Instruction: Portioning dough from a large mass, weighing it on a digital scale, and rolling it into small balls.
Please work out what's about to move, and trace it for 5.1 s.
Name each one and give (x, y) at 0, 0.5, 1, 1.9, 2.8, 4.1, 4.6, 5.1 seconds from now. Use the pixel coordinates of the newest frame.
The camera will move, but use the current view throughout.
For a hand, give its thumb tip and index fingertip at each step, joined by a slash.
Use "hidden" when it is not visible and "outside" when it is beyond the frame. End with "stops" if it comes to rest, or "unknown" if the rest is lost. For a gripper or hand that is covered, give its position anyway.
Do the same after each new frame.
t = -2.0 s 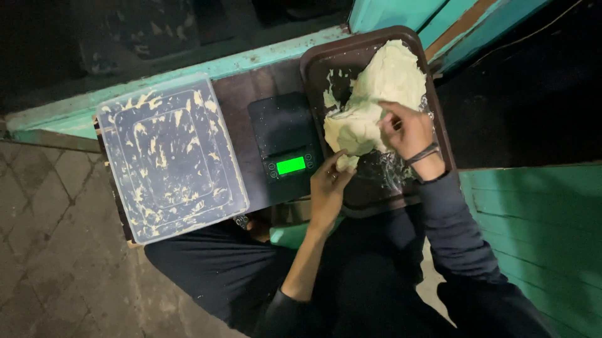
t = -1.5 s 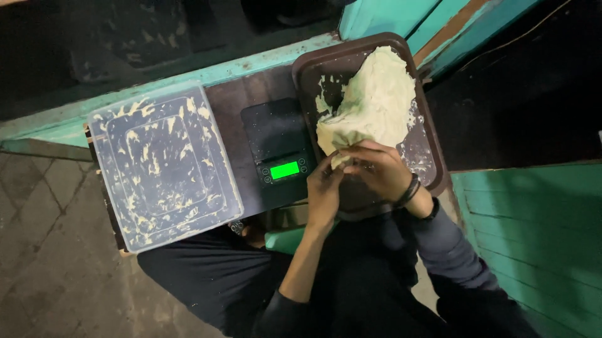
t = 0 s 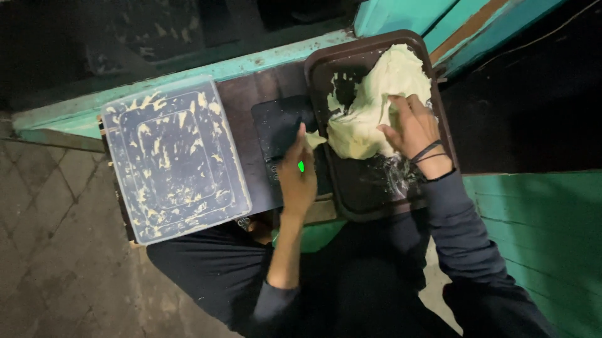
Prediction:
small dough piece: (314, 140) (286, 125) (286, 123) (279, 125) (275, 147) hidden hidden (283, 209)
left hand: (309, 151)/(304, 124) (289, 130)/(287, 121) (283, 125)/(280, 123) (253, 195)/(255, 191) (242, 187)/(250, 168) (233, 196)/(277, 152) (251, 204)/(280, 158) (206, 214)/(228, 161)
right hand: (382, 127)/(389, 99) (392, 116)/(397, 111) (397, 106)/(395, 99) (340, 108)/(338, 103) (284, 144)/(274, 125) (270, 284)/(240, 236) (265, 288)/(239, 229) (267, 206)/(252, 174)

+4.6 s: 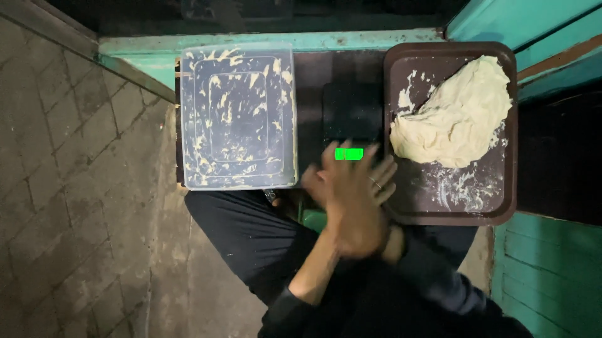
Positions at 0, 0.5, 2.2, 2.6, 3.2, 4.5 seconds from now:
small dough piece: hidden (350, 186) (311, 172) (303, 173) (290, 175) (291, 176)
left hand: (324, 173)/(357, 136) (271, 173)/(304, 128) (279, 161)/(301, 153) (265, 157)/(274, 158) (284, 178)/(287, 166) (404, 224)/(408, 214)
right hand: (312, 256)/(301, 194) (339, 178)/(334, 144) (338, 130)/(304, 134) (387, 158)/(344, 134) (442, 155)/(440, 150) (494, 156)/(491, 145)

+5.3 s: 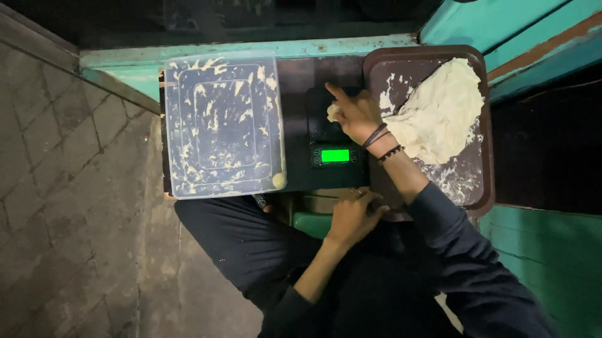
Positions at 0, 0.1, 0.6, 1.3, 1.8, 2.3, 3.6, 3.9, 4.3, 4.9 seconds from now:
small dough piece: (333, 112) (331, 108) (331, 98) (331, 117) (326, 117) (333, 118) stops
right hand: (338, 114)/(329, 88) (337, 116)/(328, 87) (339, 114)/(327, 86) (340, 109)/(325, 94) (333, 116)/(322, 100) (345, 100)/(338, 96) (365, 95)/(359, 94) (415, 114)/(401, 106) (404, 150)/(405, 139) (432, 153)/(428, 145)

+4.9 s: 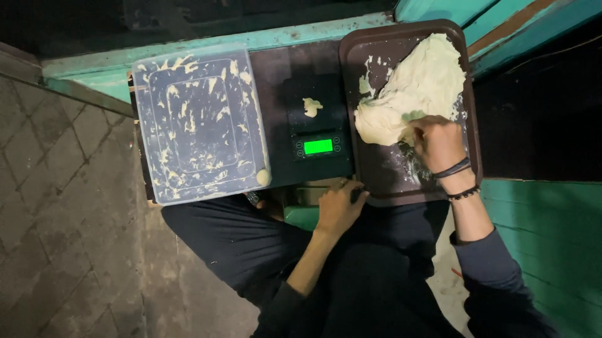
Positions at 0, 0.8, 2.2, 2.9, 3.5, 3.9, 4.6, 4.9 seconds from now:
right hand: (416, 135)/(411, 127) (427, 131)/(422, 126) (315, 105)/(320, 104) (386, 83)/(387, 74) (397, 139)/(410, 122) (415, 135)/(421, 126) (430, 144)/(433, 140) (454, 137)/(450, 133)

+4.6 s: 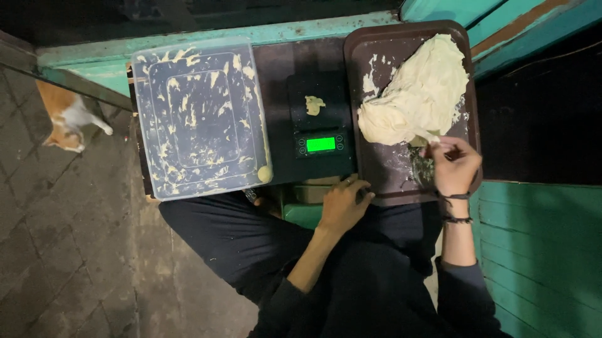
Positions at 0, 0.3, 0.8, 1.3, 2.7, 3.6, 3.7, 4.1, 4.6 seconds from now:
small dough piece: (313, 104) (313, 104) (313, 104) (313, 104) (313, 104) (309, 106) (310, 104) (312, 117) (317, 157)
left hand: (370, 195)/(368, 187) (373, 195)/(369, 186) (372, 195)/(369, 186) (368, 193)/(365, 186) (369, 194)/(366, 186) (367, 195)/(363, 189) (363, 196)/(357, 189) (289, 159)/(300, 143) (275, 137)/(321, 117)
right hand: (432, 144)/(435, 140) (458, 138)/(454, 133) (424, 126)/(429, 117) (335, 99)/(322, 94) (366, 73)/(359, 77) (306, 117)/(306, 100) (311, 110)/(311, 106) (322, 120)/(312, 105) (315, 159)/(314, 114)

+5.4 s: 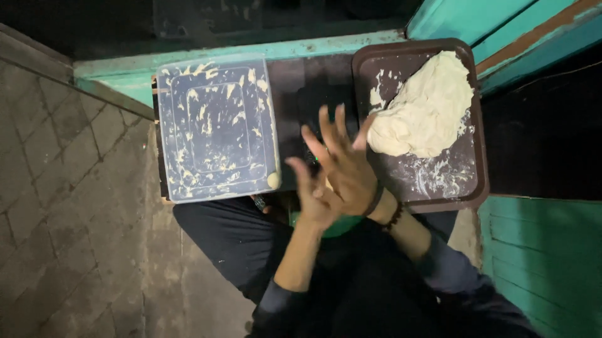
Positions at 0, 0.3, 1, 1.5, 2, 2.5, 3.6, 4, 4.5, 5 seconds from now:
small dough piece: (328, 184) (329, 183) (326, 144) (325, 123) (322, 125) stops
left hand: (282, 159)/(317, 124) (262, 162)/(315, 119) (294, 136)/(321, 115) (319, 106)/(320, 103) (274, 199)/(283, 196) (283, 196)/(292, 193) (289, 195)/(298, 192) (291, 193)/(301, 191) (299, 193)/(307, 192) (268, 201)/(273, 194)
right hand: (292, 260)/(273, 199) (314, 188)/(315, 155) (346, 134)/(346, 111) (411, 113)/(394, 95) (415, 148)/(414, 144) (407, 144)/(402, 139) (431, 149)/(446, 135) (431, 167)/(442, 150) (442, 154)/(450, 142) (317, 135)/(314, 115)

